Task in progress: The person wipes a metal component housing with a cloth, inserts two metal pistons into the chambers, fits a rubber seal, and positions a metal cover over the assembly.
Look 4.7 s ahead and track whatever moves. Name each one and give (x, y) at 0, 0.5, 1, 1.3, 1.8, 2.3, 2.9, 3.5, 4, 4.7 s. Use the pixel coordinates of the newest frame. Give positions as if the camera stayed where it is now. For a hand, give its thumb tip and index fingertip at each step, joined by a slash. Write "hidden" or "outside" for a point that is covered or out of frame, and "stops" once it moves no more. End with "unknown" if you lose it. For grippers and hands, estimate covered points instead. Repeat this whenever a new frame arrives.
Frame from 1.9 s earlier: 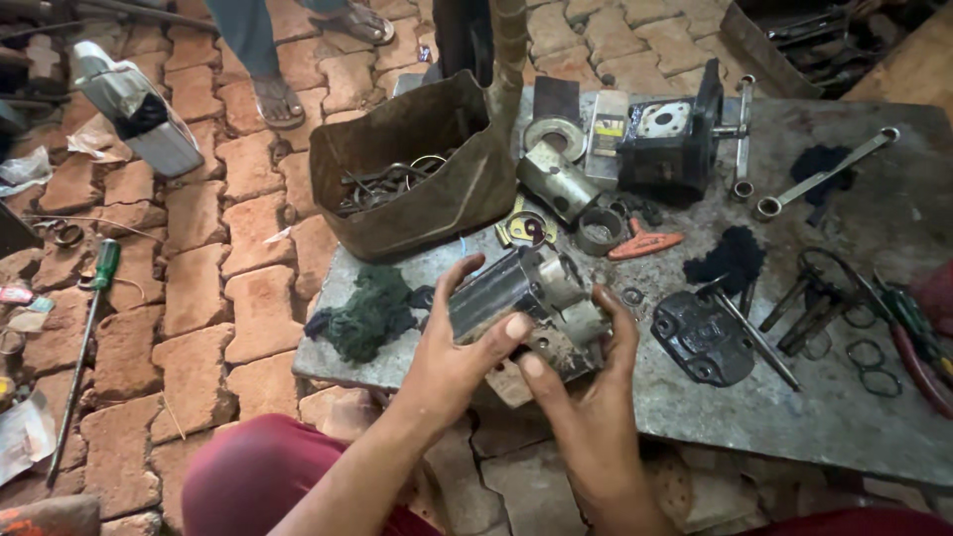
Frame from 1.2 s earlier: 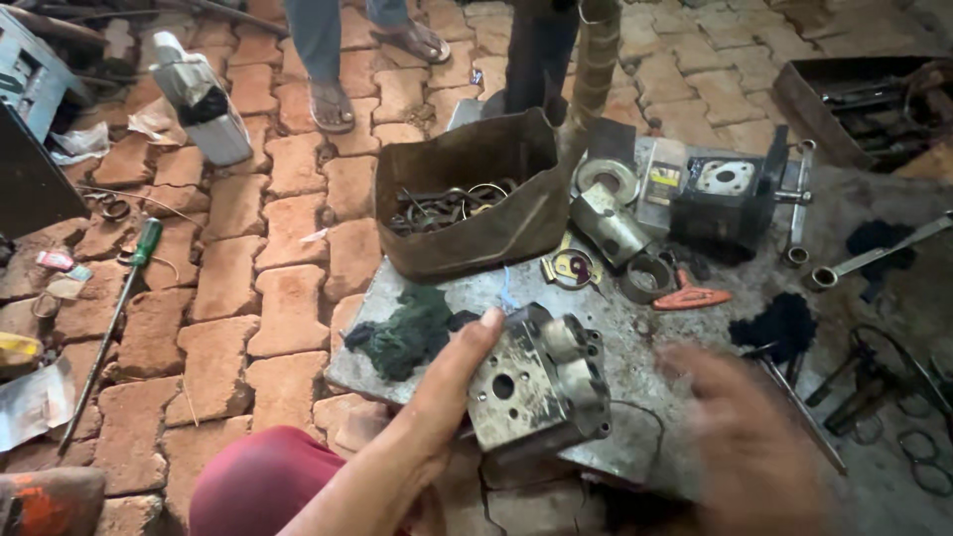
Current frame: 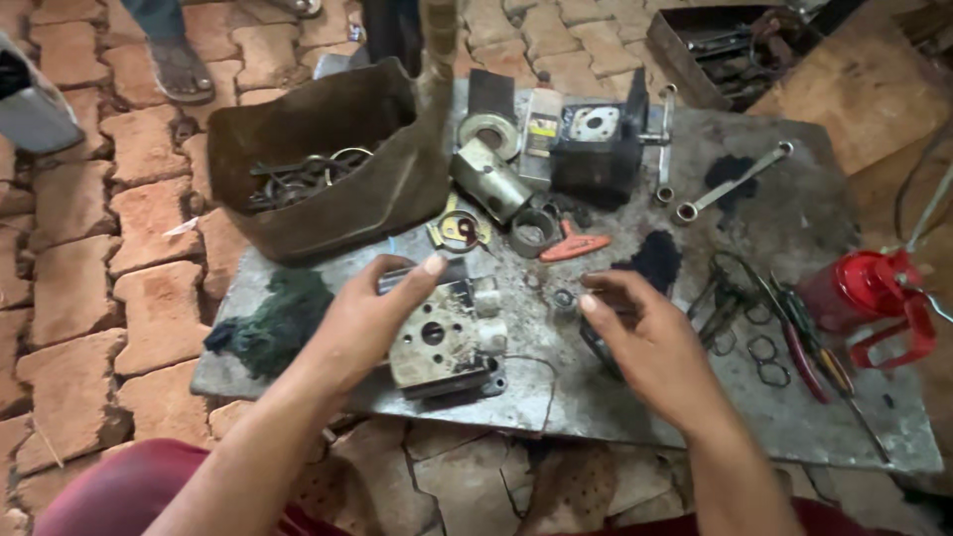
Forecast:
metal pump housing: (435, 331) (444, 332) (436, 326) (435, 324) (422, 310) (416, 307) (418, 309) (409, 306) (416, 311) (417, 311)
cylindrical metal piston bushing: (485, 296) (498, 302) (491, 299) (490, 295) (479, 285) (477, 282) (480, 285) (513, 247) stops
cylindrical metal piston bushing: (490, 337) (497, 342) (493, 338) (491, 335) (478, 323) (469, 321) stops
steel engine valve (rod with disc head): (662, 321) (662, 321) (659, 314) (676, 303) (673, 328) (621, 292) (625, 283) (568, 319) (565, 314) (612, 323)
left hand: (436, 263)/(427, 274) (464, 280)/(425, 277) (446, 273)/(420, 273) (446, 263)/(422, 269) (431, 249)/(425, 263) (428, 249)/(421, 261) (431, 250)/(411, 260) (427, 240)/(396, 248) (427, 249)/(410, 259) (431, 250)/(413, 259)
right hand: (578, 298)/(578, 278) (569, 324)/(585, 295) (668, 331)/(675, 309) (678, 316)/(686, 295) (755, 344)/(708, 338) (656, 302)/(619, 301) (627, 273)/(588, 274) (554, 300)/(518, 312) (547, 328)/(558, 344) (614, 308)/(613, 315)

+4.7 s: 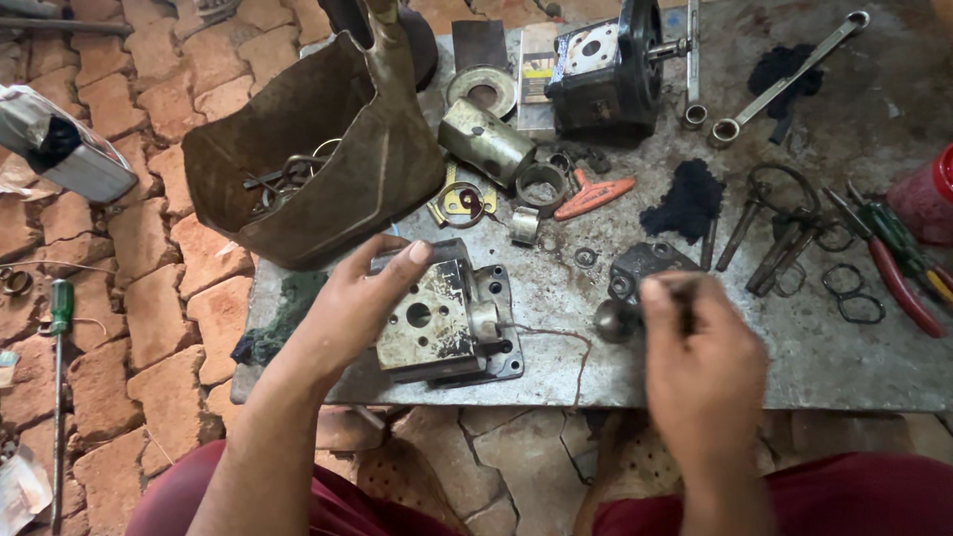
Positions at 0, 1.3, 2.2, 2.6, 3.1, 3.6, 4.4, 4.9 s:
metal pump housing: (426, 313) (409, 336) (412, 331) (422, 328) (422, 329) (423, 328) (433, 322) (437, 316)
cylindrical metal piston bushing: (524, 225) (524, 225) (524, 225) (524, 225) (522, 224) (534, 227) (556, 303) (556, 297)
cylindrical metal piston bushing: (484, 320) (482, 336) (489, 342) (487, 341) (490, 338) stops
steel engine valve (rod with disc head): (648, 305) (797, 322) stops
left hand: (423, 247)/(420, 255) (374, 319)/(378, 265) (425, 348)/(399, 278) (449, 342)/(413, 271) (445, 327)/(414, 264) (440, 327)/(413, 266) (464, 348)/(429, 272) (467, 350)/(434, 270)
right hand: (653, 284)/(657, 290) (435, 424)/(496, 329) (452, 409)/(513, 326) (461, 413)/(508, 322) (517, 246)/(539, 201) (528, 257)/(548, 206) (564, 346)/(554, 275) (553, 343)/(564, 272)

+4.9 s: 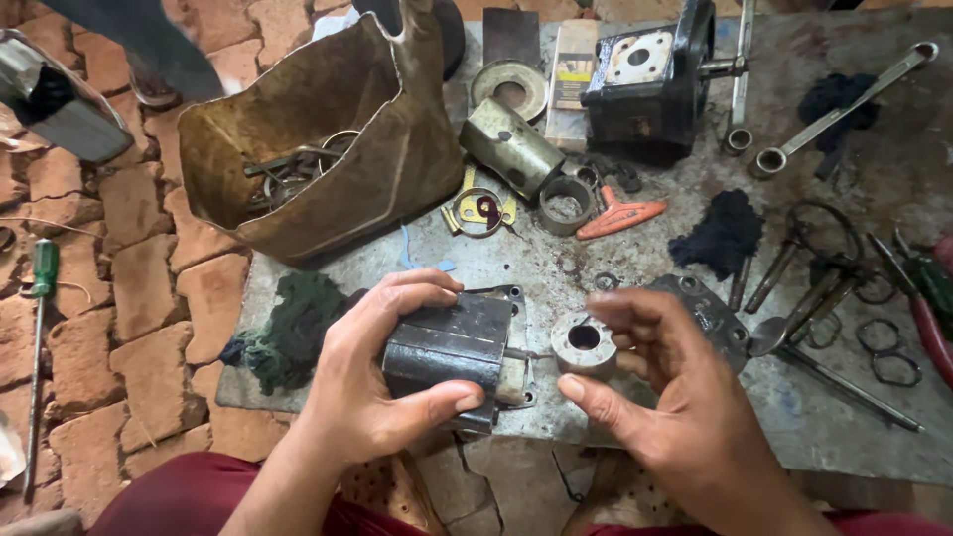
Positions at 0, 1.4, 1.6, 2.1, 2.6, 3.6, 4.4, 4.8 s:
metal pump housing: (447, 354) (439, 351) (438, 351) (437, 350) (437, 352) (433, 349) (426, 350) (424, 342)
cylindrical metal piston bushing: (584, 342) (565, 344) (565, 337) (568, 357) (562, 357) (508, 349) (568, 311) (559, 329)
cylindrical metal piston bushing: (511, 380) (505, 374) (504, 374) (502, 374) (504, 375) (500, 385) (491, 374) (485, 364)
left hand: (478, 397)/(447, 300) (466, 381)/(435, 292) (467, 381)/(436, 292) (466, 382)/(436, 292) (469, 385)/(439, 294) (455, 362)/(433, 286) (419, 328)/(422, 274) (402, 307)/(416, 267)
right hand: (574, 389)/(592, 308) (588, 356)/(554, 310) (599, 345)/(562, 306) (569, 384)/(569, 336) (567, 394)/(562, 327) (510, 394)/(517, 323) (564, 334)/(563, 278) (575, 326)/(546, 317)

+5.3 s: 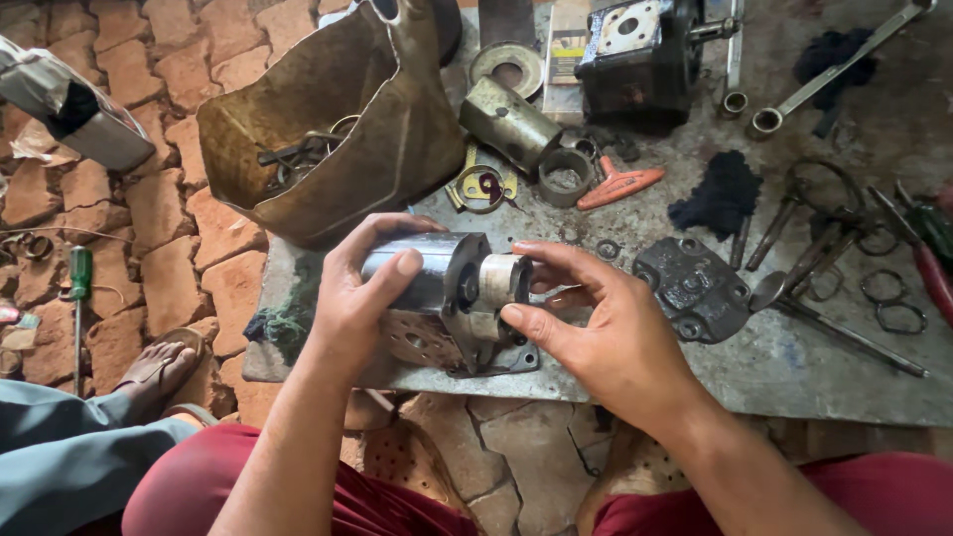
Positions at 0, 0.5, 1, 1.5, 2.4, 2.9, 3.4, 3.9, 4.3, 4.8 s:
metal pump housing: (426, 298) (429, 297) (429, 298) (428, 298) (425, 294) (432, 310) (427, 300) (445, 306) (443, 300) (438, 295)
cylindrical metal piston bushing: (503, 278) (489, 285) (489, 286) (485, 288) (483, 282) (491, 287) (488, 284) (504, 288) (501, 275) (495, 269)
cylindrical metal piston bushing: (482, 323) (479, 326) (478, 326) (475, 326) (475, 321) (489, 340) (488, 324) (507, 328) (507, 314) (501, 310)
steel engine valve (rod with disc head): (840, 332) (840, 332) (840, 332) (840, 332) (840, 332) (840, 332) (840, 332) (840, 332) (848, 327) (758, 230)
left hand: (414, 257)/(427, 231) (419, 256)/(429, 231) (418, 258)/(432, 231) (415, 255)/(431, 230) (412, 255)/(427, 229) (435, 271)/(435, 243) (415, 257)/(425, 239) (432, 257)/(435, 241) (427, 245)/(430, 236) (422, 239)/(425, 231)
right hand: (508, 318)/(514, 252) (495, 326)/(498, 260) (493, 328)/(499, 261) (489, 335)/(494, 263) (498, 315)/(508, 252) (533, 162)/(482, 196) (629, 145)/(623, 156) (854, 266)/(867, 235) (840, 330)/(865, 307) (803, 267)/(807, 246)

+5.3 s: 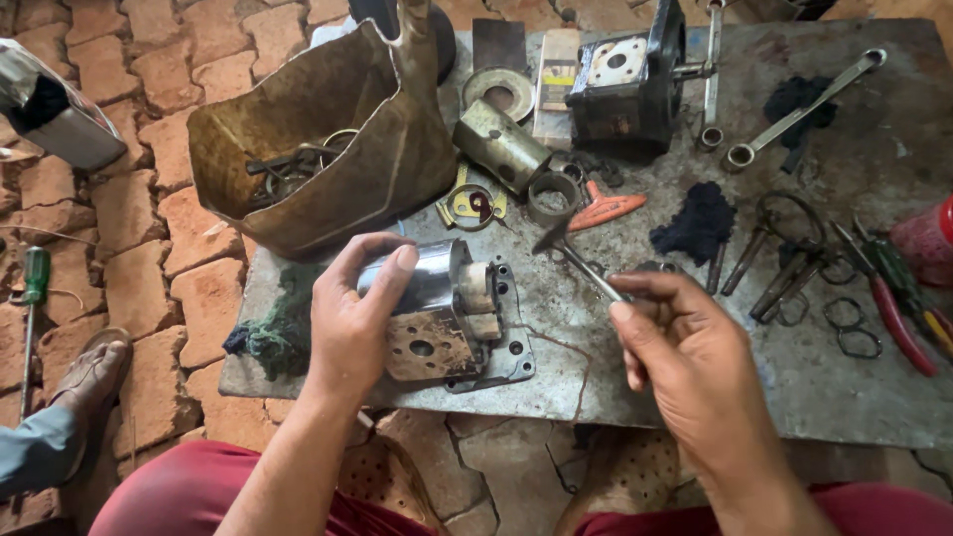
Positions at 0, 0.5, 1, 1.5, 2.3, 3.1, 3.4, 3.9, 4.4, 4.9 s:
cylindrical metal piston bushing: (476, 286) (484, 288) (477, 283) (479, 285) (477, 281) (479, 285) (471, 287) (469, 280) (465, 290) (471, 305)
steel engine valve (rod with disc head): (599, 281) (675, 252) (663, 263) (591, 267) (610, 263) (662, 250) (663, 256) (677, 264) (581, 271) (681, 261)
left hand: (408, 253)/(410, 248) (417, 256)/(416, 248) (407, 252)/(409, 249) (408, 252)/(407, 249) (405, 250)/(406, 248) (411, 257)/(410, 246) (405, 256)/(404, 247) (396, 251)/(396, 247) (395, 254)/(401, 251) (402, 274)/(404, 254)
right hand: (618, 311)/(609, 287) (752, 239)/(703, 241) (668, 240)/(623, 247) (571, 242)/(539, 254) (590, 250)/(548, 268) (614, 235)/(572, 248) (613, 232)/(574, 243) (624, 231)/(585, 242) (526, 252)/(496, 272) (631, 249)/(592, 259)

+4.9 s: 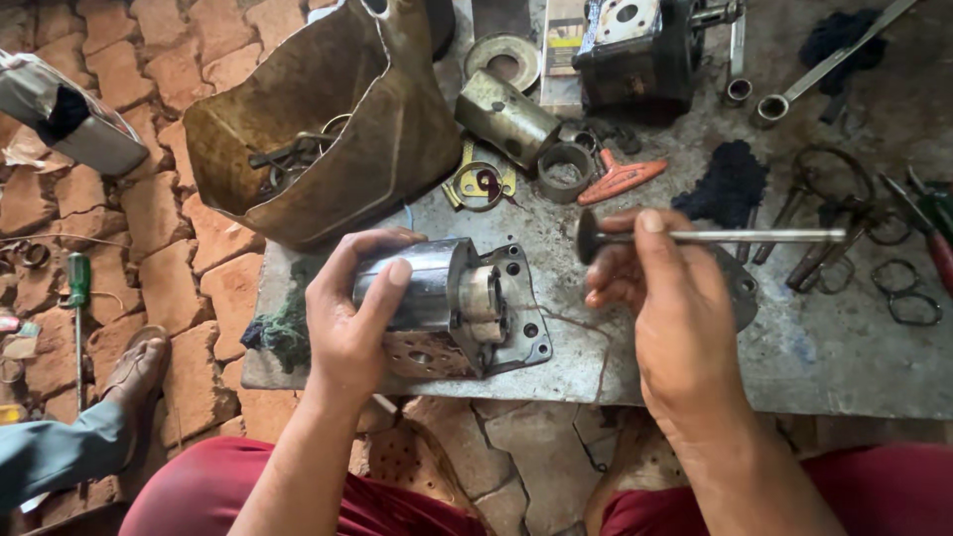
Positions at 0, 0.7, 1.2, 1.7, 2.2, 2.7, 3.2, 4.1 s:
metal pump housing: (421, 307) (422, 307) (420, 311) (397, 322) (442, 399) (441, 406) (446, 403) (432, 379)
cylindrical metal piston bushing: (479, 293) (488, 280) (480, 283) (445, 266) (473, 341) (482, 353) (488, 348) (481, 324)
cylindrical metal piston bushing: (487, 329) (495, 321) (492, 322) (478, 315) (491, 415) (502, 430) (513, 421) (517, 390)
steel engine valve (rod with disc head): (707, 235) (614, 288) (605, 276) (598, 285) (628, 290) (564, 351) (563, 341) (550, 333)
left hand: (403, 265)/(405, 243) (456, 370)/(414, 234) (427, 359)/(398, 230) (385, 359)/(369, 247) (363, 421)/(431, 282) (367, 427)/(441, 291) (381, 418)/(452, 296) (399, 414)/(423, 281)
right hand: (652, 221)/(608, 235) (635, 360)/(595, 278) (614, 304)/(607, 259) (598, 311)/(595, 266) (640, 326)/(662, 278) (588, 358)/(587, 338) (600, 359)/(595, 332) (568, 376)/(568, 327)

